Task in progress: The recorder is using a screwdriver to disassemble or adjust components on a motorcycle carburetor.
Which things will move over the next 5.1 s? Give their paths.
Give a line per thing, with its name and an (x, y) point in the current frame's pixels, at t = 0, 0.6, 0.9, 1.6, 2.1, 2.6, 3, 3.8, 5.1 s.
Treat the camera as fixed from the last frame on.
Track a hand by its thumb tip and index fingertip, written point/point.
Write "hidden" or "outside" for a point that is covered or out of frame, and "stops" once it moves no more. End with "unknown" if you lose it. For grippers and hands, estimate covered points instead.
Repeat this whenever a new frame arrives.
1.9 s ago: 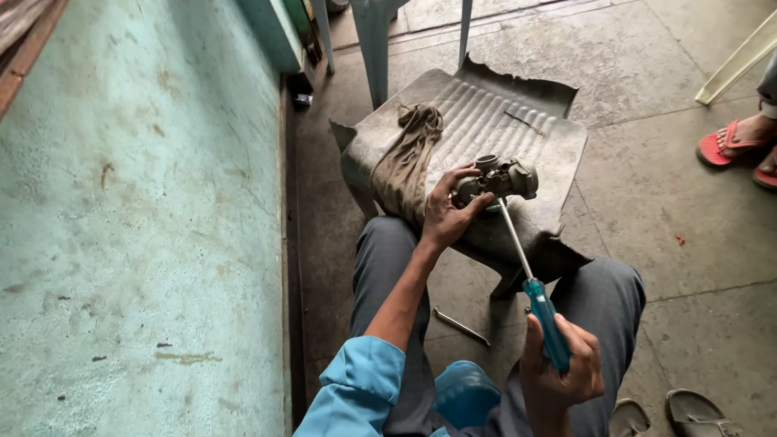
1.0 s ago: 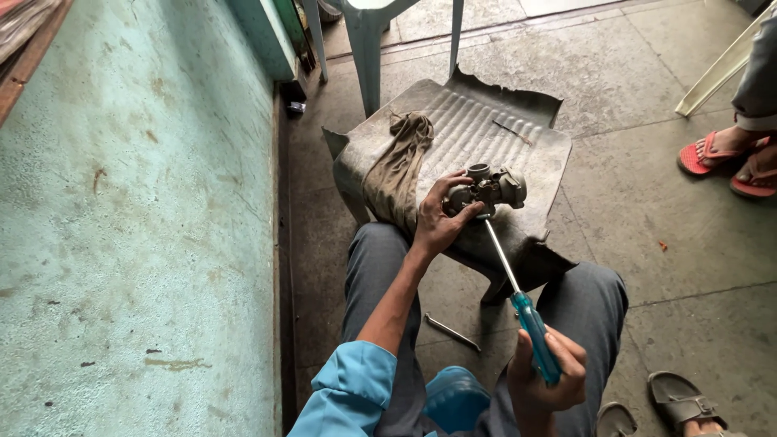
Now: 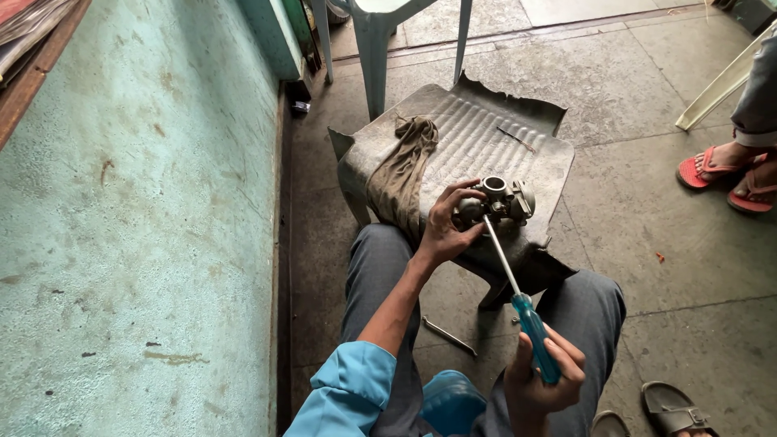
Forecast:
teal-handled screwdriver: (518, 295) (512, 286) (506, 283) (509, 277) (504, 278) (509, 277) (512, 285) (522, 285) (538, 283)
left hand: (487, 225)/(483, 200) (489, 225)/(481, 202) (490, 224)/(481, 203) (489, 229)/(479, 210) (488, 232)/(479, 210) (486, 230)/(478, 209) (486, 235)/(482, 186) (502, 228)/(487, 186) (512, 224)/(490, 181)
right hand: (520, 334)/(550, 343) (510, 324)/(534, 331) (497, 321)/(520, 327) (506, 310)/(527, 303) (499, 311)/(527, 310) (512, 321)/(547, 329) (511, 320)/(527, 291) (527, 315)/(525, 291) (540, 307)/(575, 284)

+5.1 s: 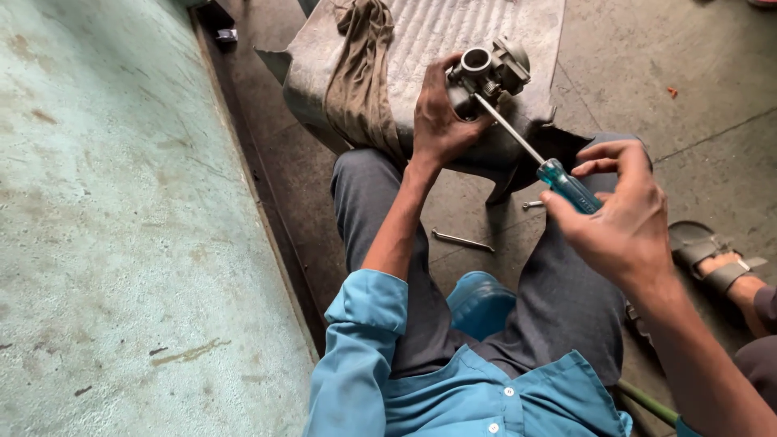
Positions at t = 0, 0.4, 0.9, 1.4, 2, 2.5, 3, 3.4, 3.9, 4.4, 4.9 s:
teal-handled screwdriver: (545, 164) (533, 165) (533, 156) (543, 148) (541, 144) (535, 152) (535, 149) (535, 158) (537, 160) (539, 153) (530, 170)
right hand: (554, 191)/(591, 151) (556, 202)/(543, 176) (537, 194)/(545, 150) (560, 177)/(594, 133) (565, 155)/(561, 141) (552, 196)/(543, 166) (571, 187)/(545, 146) (539, 176)/(554, 145) (544, 182)/(543, 154) (550, 191)/(544, 160) (538, 198)/(553, 160)

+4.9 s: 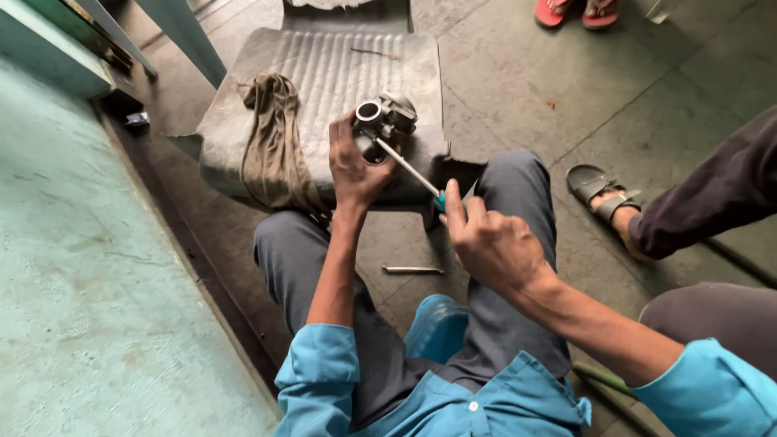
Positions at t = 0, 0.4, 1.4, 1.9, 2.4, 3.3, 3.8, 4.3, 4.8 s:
teal-handled screwdriver: (439, 195) (444, 183) (434, 193) (443, 184) (447, 180) (445, 189) (443, 187) (439, 188) (437, 184)
left hand: (398, 139)/(359, 103) (399, 135)/(358, 99) (397, 143)/(351, 97) (392, 138)/(345, 97) (397, 138)/(346, 96) (390, 141)/(349, 95) (392, 142)/(352, 95) (393, 141)/(352, 95) (390, 141)/(341, 98)
right hand: (453, 219)/(456, 182) (448, 203)/(450, 186) (471, 193)/(452, 188) (486, 193)/(472, 181) (498, 192)/(487, 192) (462, 184)/(434, 198) (451, 192)/(436, 195) (438, 203)/(445, 174) (487, 171)/(450, 178)

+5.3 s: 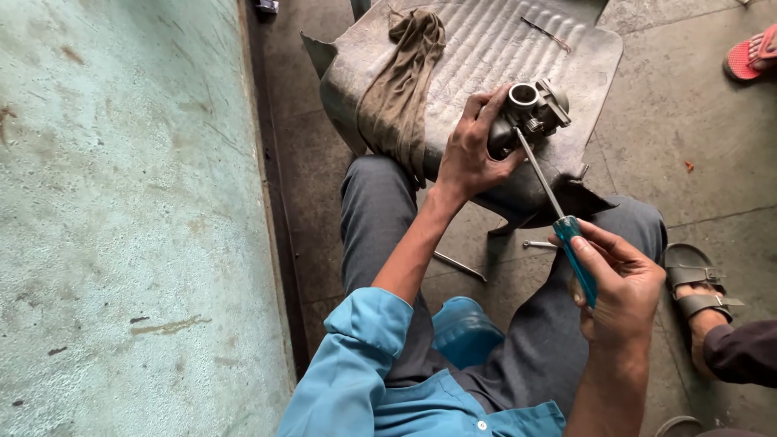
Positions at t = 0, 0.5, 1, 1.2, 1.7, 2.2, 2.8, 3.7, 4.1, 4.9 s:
right hand: (577, 241)/(577, 221) (564, 240)/(584, 215) (643, 237)/(598, 226) (646, 233)/(593, 229) (579, 240)/(593, 221) (586, 232)/(579, 232) (571, 232)/(589, 223) (569, 233)/(587, 215) (652, 237)/(600, 224) (568, 231)/(594, 216)

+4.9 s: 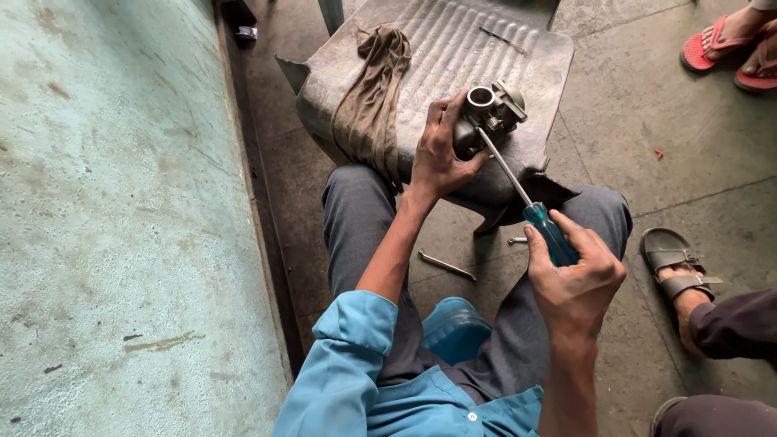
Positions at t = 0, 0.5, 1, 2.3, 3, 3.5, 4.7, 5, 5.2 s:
teal-handled screwdriver: (532, 205) (532, 201) (532, 203) (536, 201) (536, 202) (538, 203) (552, 203) (536, 206) (514, 209)
left hand: (489, 152)/(467, 86) (488, 150)/(468, 83) (488, 150)/(468, 84) (485, 152)/(470, 84) (484, 154)/(470, 88) (473, 155)/(473, 91) (470, 149)/(472, 96) (465, 155)/(472, 95) (489, 167)/(468, 95)
right hand: (533, 225)/(555, 209) (583, 219)/(555, 220) (548, 227)/(559, 222) (561, 223)/(567, 227) (576, 222)/(566, 227) (559, 226)/(569, 227) (594, 226)/(580, 224) (563, 232)/(572, 221) (531, 238)/(547, 227)

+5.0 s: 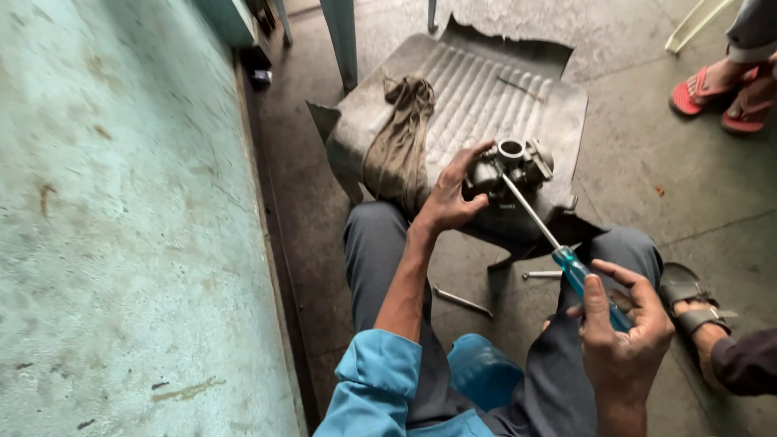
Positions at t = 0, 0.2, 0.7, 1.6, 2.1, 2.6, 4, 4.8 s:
teal-handled screwdriver: (560, 249) (540, 252) (537, 258) (546, 266) (573, 252) (582, 253) (579, 238) (585, 257)
left hand: (482, 197)/(489, 141) (507, 209)/(486, 142) (511, 193)/(486, 142) (501, 196)/(488, 132) (495, 200)/(468, 173) (525, 197)/(494, 151) (514, 185)/(478, 152) (504, 194)/(493, 141)
right hand: (589, 275)/(595, 264) (560, 281)/(573, 270) (539, 291)/(557, 275) (550, 307)/(579, 288) (578, 267)/(597, 258) (589, 269)/(609, 264) (597, 260)/(605, 264) (612, 277)/(632, 274)

